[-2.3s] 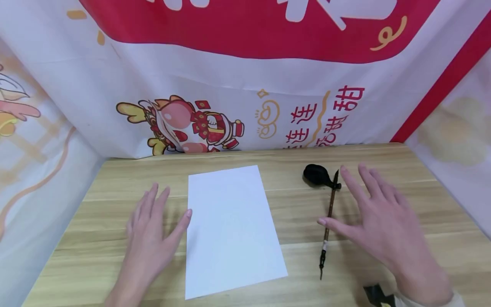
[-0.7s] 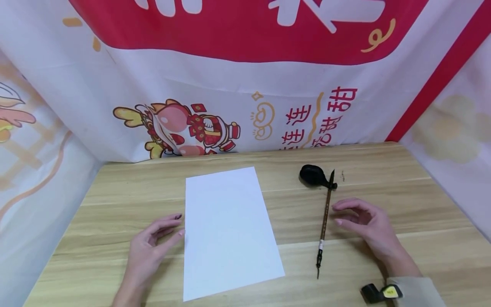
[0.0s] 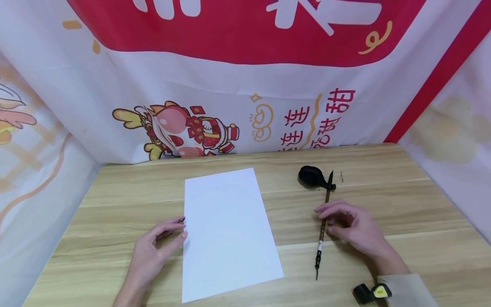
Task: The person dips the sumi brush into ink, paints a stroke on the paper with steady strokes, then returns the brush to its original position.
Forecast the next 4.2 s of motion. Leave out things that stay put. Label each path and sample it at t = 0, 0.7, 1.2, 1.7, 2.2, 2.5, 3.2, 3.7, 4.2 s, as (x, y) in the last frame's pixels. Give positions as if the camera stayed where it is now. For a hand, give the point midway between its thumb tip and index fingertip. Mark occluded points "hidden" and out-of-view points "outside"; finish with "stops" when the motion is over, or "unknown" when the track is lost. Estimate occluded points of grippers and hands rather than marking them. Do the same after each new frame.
brown-handled sumi brush: (325, 218) (322, 217) (322, 218) (326, 212) (335, 187) (344, 170) (337, 163) stops
left hand: (184, 229) (183, 228) (183, 227) (185, 229) (195, 239) (195, 242) stops
right hand: (320, 223) (315, 225) (315, 227) (319, 221) (331, 191) (341, 172) (337, 165) (337, 164) (341, 161)

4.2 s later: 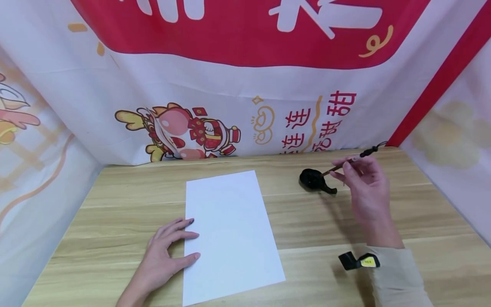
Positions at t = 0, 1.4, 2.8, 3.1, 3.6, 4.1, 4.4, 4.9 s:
brown-handled sumi brush: (341, 165) (350, 164) (350, 163) (356, 160) (351, 163) stops
right hand: (342, 163) (359, 153) stops

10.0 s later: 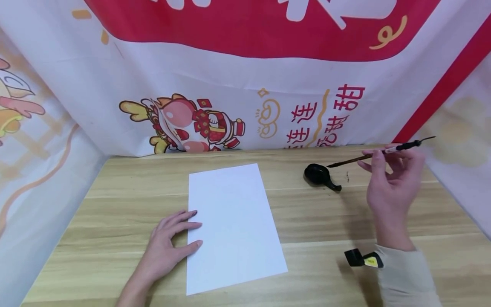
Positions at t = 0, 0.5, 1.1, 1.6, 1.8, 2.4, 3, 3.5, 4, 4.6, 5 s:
brown-handled sumi brush: (370, 156) (370, 157) (361, 158) (362, 158) (359, 159) (356, 160) (355, 159) (365, 156) (361, 157) stops
right hand: (379, 148) (378, 148) (369, 148) (371, 149) (367, 149) (363, 151) (366, 150) (373, 147) (367, 148) stops

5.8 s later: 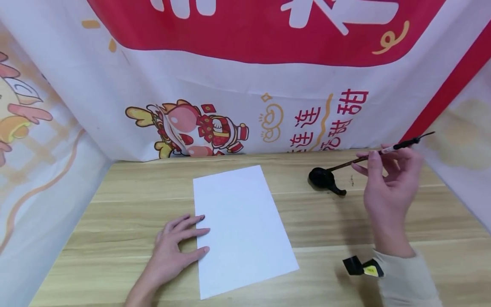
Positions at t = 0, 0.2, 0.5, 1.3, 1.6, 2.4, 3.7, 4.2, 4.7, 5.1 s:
brown-handled sumi brush: (369, 157) (348, 156) (313, 155) (257, 162) (254, 163) (249, 166) (229, 178) (227, 182) (225, 184) (223, 185)
right hand: (375, 148) (359, 145) (323, 144) (262, 152) (257, 155) (253, 157) (231, 169) (228, 172) (225, 174) (224, 175)

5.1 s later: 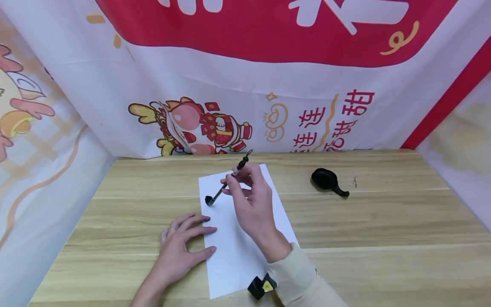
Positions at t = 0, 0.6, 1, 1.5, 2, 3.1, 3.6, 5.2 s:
brown-handled sumi brush: (226, 184) (228, 184) (229, 183) (231, 182) (234, 181) (243, 177) (248, 176) (265, 170)
right hand: (227, 174) (228, 173) (229, 172) (230, 172) (233, 171) (242, 167) (247, 165) (264, 159)

